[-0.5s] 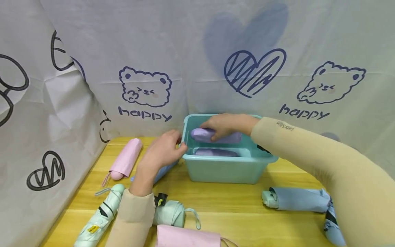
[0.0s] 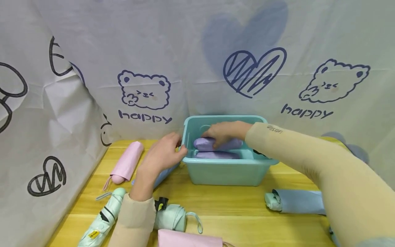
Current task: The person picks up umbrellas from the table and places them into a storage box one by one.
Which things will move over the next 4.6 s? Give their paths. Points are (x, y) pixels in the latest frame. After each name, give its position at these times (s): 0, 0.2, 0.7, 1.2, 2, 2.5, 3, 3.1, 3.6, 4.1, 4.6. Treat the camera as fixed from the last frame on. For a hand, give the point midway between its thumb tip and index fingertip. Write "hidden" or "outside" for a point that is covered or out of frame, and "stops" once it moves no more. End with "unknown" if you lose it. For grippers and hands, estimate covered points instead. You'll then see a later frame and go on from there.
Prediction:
right hand: (205, 143) (206, 144) (207, 147) (211, 147) (214, 143) (210, 141) (209, 131) (210, 129) (215, 123) (226, 124) (240, 131)

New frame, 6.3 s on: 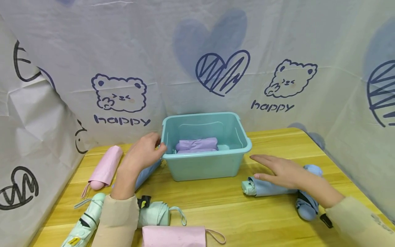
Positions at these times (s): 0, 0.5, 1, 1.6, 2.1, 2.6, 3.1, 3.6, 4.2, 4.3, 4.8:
mint umbrella in a blue sleeve: (271, 187) (270, 186) (270, 186) (266, 185) (260, 181) (254, 177) (247, 170) (246, 168) (245, 153) (243, 151) (234, 140)
right hand: (249, 163) (255, 182) (258, 183) (255, 181) (251, 177) (246, 173) (240, 166) (239, 163) (238, 152) (237, 149) (230, 140)

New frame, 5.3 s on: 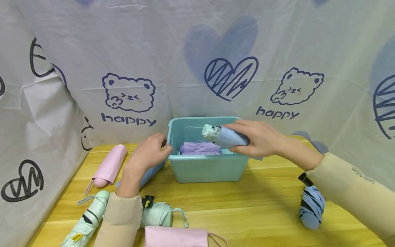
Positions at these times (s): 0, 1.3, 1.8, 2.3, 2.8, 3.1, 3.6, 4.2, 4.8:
mint umbrella in a blue sleeve: (230, 139) (205, 148) hidden hidden hidden hidden hidden hidden hidden
right hand: (224, 139) (197, 150) (197, 156) (196, 160) (194, 158) (194, 153) (197, 143) (206, 139) (234, 143)

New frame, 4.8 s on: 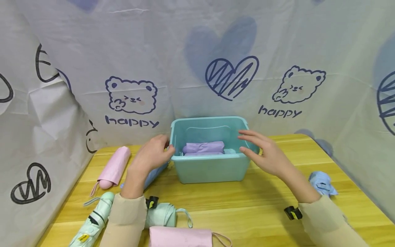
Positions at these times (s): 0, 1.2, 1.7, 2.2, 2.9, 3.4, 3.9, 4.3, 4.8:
blue umbrella with black stripes: (320, 195) (320, 195) (316, 200) (317, 200) (310, 192) (294, 176) (281, 160) (275, 150) (267, 137)
right hand: (236, 142) (292, 173) (307, 182) (306, 181) (298, 173) (286, 157) (276, 142) (269, 132) (259, 122)

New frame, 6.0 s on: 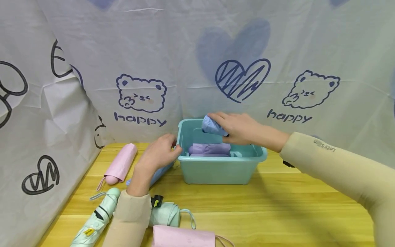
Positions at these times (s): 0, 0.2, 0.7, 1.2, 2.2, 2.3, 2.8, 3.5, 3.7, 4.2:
blue umbrella with black stripes: (227, 130) (222, 131) (212, 140) (210, 149) stops
right hand: (213, 127) (207, 130) (198, 138) (195, 145) (194, 148) (194, 147) (198, 135) (215, 121) (224, 120) (241, 125)

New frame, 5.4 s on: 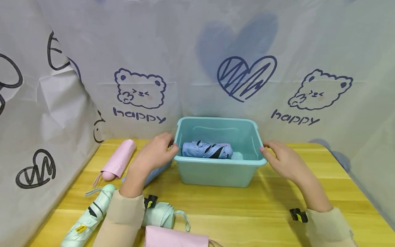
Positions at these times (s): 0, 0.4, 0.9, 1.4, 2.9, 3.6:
pink umbrella with a wrist loop: (177, 239) (177, 239) (177, 239) (177, 239) outside (188, 241)
left hand: (176, 145) (175, 145) (172, 144) (169, 155) (186, 241) (195, 231)

